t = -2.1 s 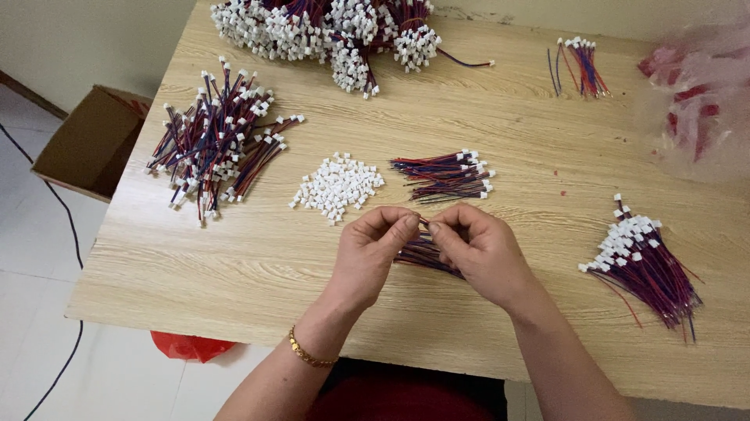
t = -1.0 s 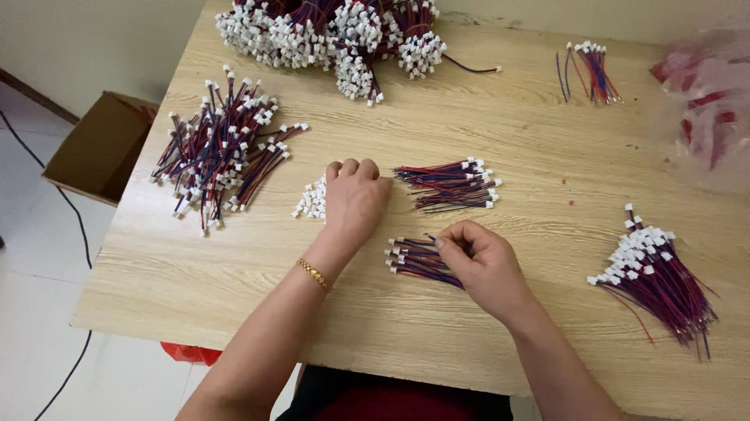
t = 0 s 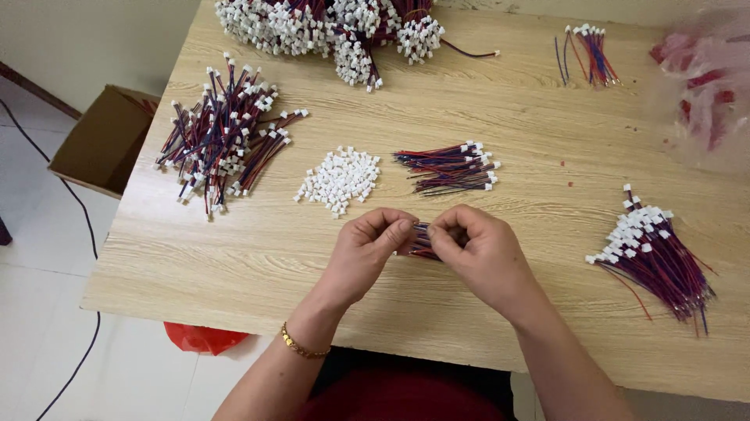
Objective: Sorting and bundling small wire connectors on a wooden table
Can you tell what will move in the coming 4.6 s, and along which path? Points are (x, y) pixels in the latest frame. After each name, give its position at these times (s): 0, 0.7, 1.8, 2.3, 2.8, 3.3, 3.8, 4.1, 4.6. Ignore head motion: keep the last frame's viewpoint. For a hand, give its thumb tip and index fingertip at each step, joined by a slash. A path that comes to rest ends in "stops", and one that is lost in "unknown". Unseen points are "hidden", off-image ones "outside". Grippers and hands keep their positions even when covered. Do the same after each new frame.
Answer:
small white connector housing: (414, 225) (410, 222) (399, 217) (401, 224) (407, 230) (412, 231) (411, 226) (407, 223) (405, 224)
left hand: (408, 221)/(414, 223) (403, 218)/(410, 223) (392, 216)/(400, 210) (401, 230)/(403, 217) (405, 236)/(410, 222) (410, 236)/(415, 224) (405, 230)/(410, 219) stops
right hand: (429, 231)/(431, 234) (429, 223)/(427, 231) (432, 228)/(430, 232) (421, 236)/(420, 237) (422, 237)/(426, 240) (421, 238)/(422, 242) (419, 232)/(415, 232) (422, 233)/(416, 227) (423, 223)/(427, 228)

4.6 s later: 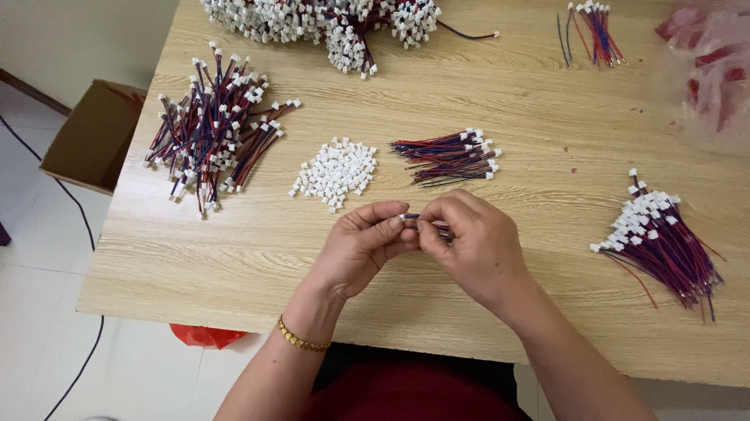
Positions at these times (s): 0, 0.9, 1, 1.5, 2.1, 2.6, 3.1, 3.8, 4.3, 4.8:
red and blue wire pair with white plug: hidden hidden hidden hidden (463, 155) (456, 201) (444, 198) (425, 209) (423, 209) (418, 212)
left hand: (399, 222)/(404, 208) (401, 227)/(404, 209) (401, 229)/(404, 211) (402, 234)/(408, 219) (392, 214)/(393, 187) (451, 211)/(458, 190) (398, 204)/(403, 207) (420, 212)/(419, 206) (417, 209)/(419, 209) (397, 214)/(401, 216)
right hand: (421, 218)/(425, 222) (484, 192)/(495, 186) (478, 187)/(492, 180) (467, 181)/(482, 176) (510, 139)/(510, 131) (464, 205)/(462, 197) (491, 188)/(502, 166) (432, 217)/(428, 219) (433, 215)/(430, 215) (423, 218)/(417, 202)

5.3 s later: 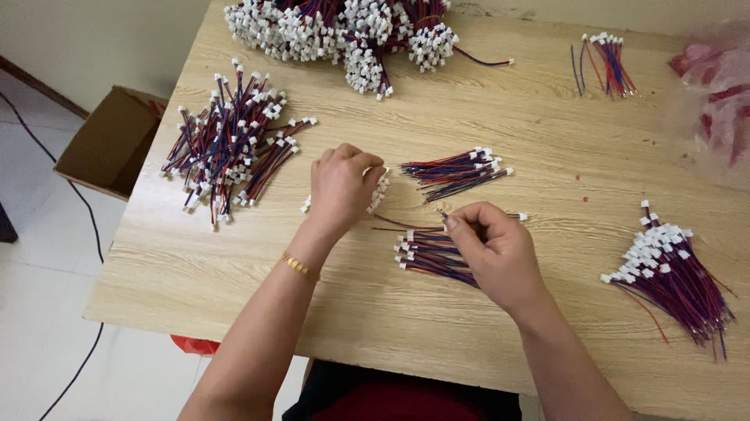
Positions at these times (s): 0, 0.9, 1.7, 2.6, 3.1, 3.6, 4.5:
red and blue wire pair with white plug: (448, 216) (435, 221) (431, 231) stops
small white connector housing: hidden (409, 216) (424, 229) stops
left hand: (383, 170)/(379, 165) (407, 215)/(405, 209) (419, 228)/(423, 228) (420, 224)/(423, 225) (421, 227)/(421, 230) (418, 229)/(422, 227) (412, 227)/(419, 226)
right hand: (452, 221)/(450, 227) (441, 226)/(440, 227) (434, 242)/(435, 243) (439, 235)/(436, 239) (433, 240)/(434, 242) (439, 235)/(436, 236) (438, 240)/(436, 243)

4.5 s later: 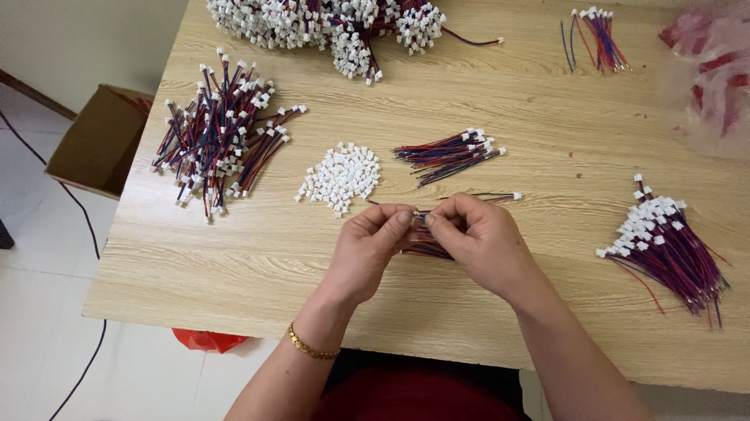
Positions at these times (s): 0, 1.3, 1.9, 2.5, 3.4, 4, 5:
left hand: (407, 212)/(413, 211) (408, 211)/(414, 218) (398, 213)/(408, 209) (402, 215)/(410, 210) (411, 218)/(417, 211) (399, 208)/(403, 198) (407, 218)/(408, 209)

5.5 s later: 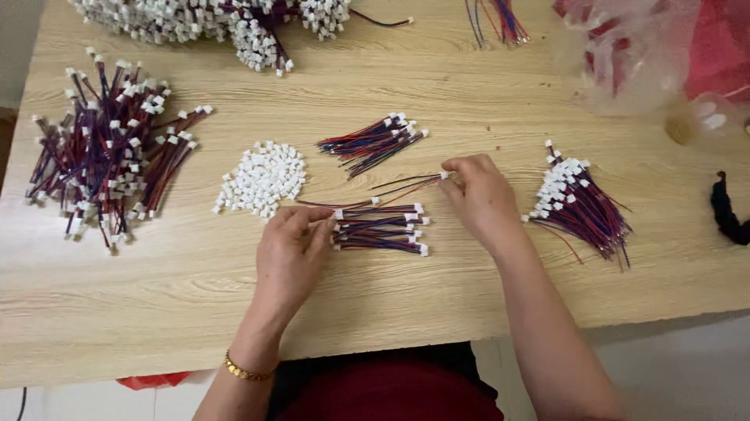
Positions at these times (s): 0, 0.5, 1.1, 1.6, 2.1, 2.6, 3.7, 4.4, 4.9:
red and blue wire pair with white plug: (412, 182) (414, 173) (390, 216) (379, 210) (346, 219) (353, 218) (355, 212) (346, 210) (332, 246)
left hand: (332, 222)/(331, 215) (338, 215)/(327, 179) (388, 227)/(400, 216) (355, 222)/(363, 220) (348, 225)/(350, 221) (323, 214)/(332, 201) (344, 212)/(347, 210) (333, 210)/(339, 212) (311, 250)/(308, 238)
right hand: (443, 190)/(445, 173) (450, 177)/(451, 167) (401, 218)/(392, 212) (411, 202)/(405, 187) (360, 219)/(354, 212) (368, 223)/(366, 218) (367, 221)/(367, 216) (364, 216)/(363, 212) (344, 248)/(341, 249)

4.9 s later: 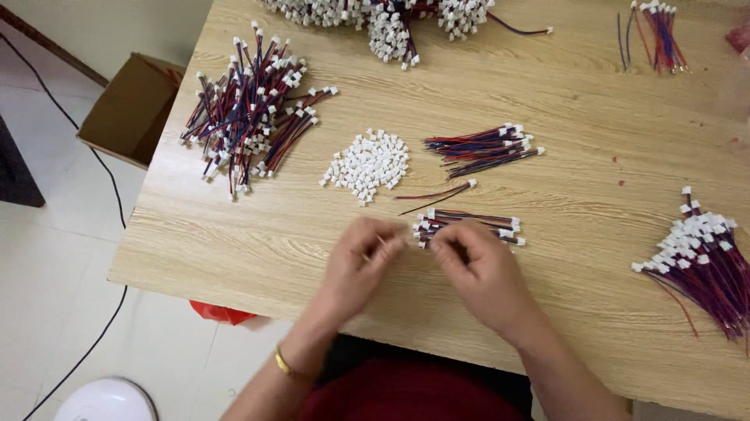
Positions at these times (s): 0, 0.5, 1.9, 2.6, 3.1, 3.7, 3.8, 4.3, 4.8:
red and blue wire pair with white plug: (431, 242) (465, 221) (469, 215) (467, 216) (457, 219) (456, 215) (456, 216) (452, 217) (447, 215)
left hand: (403, 240)/(401, 228) (407, 172)/(405, 172) (403, 169)/(402, 165) (409, 165)/(405, 160) (428, 205)/(432, 193) (433, 209)/(443, 198) (433, 208)/(443, 199) (435, 213)/(442, 206) (436, 212)/(442, 207)
right hand: (436, 246)/(433, 247) (464, 223)/(462, 223) (471, 221)/(468, 221) (467, 222)/(463, 221) (460, 226)/(458, 227) (459, 226)/(461, 227) (458, 224)/(462, 228) (456, 224)/(462, 228) (451, 228)/(453, 231)

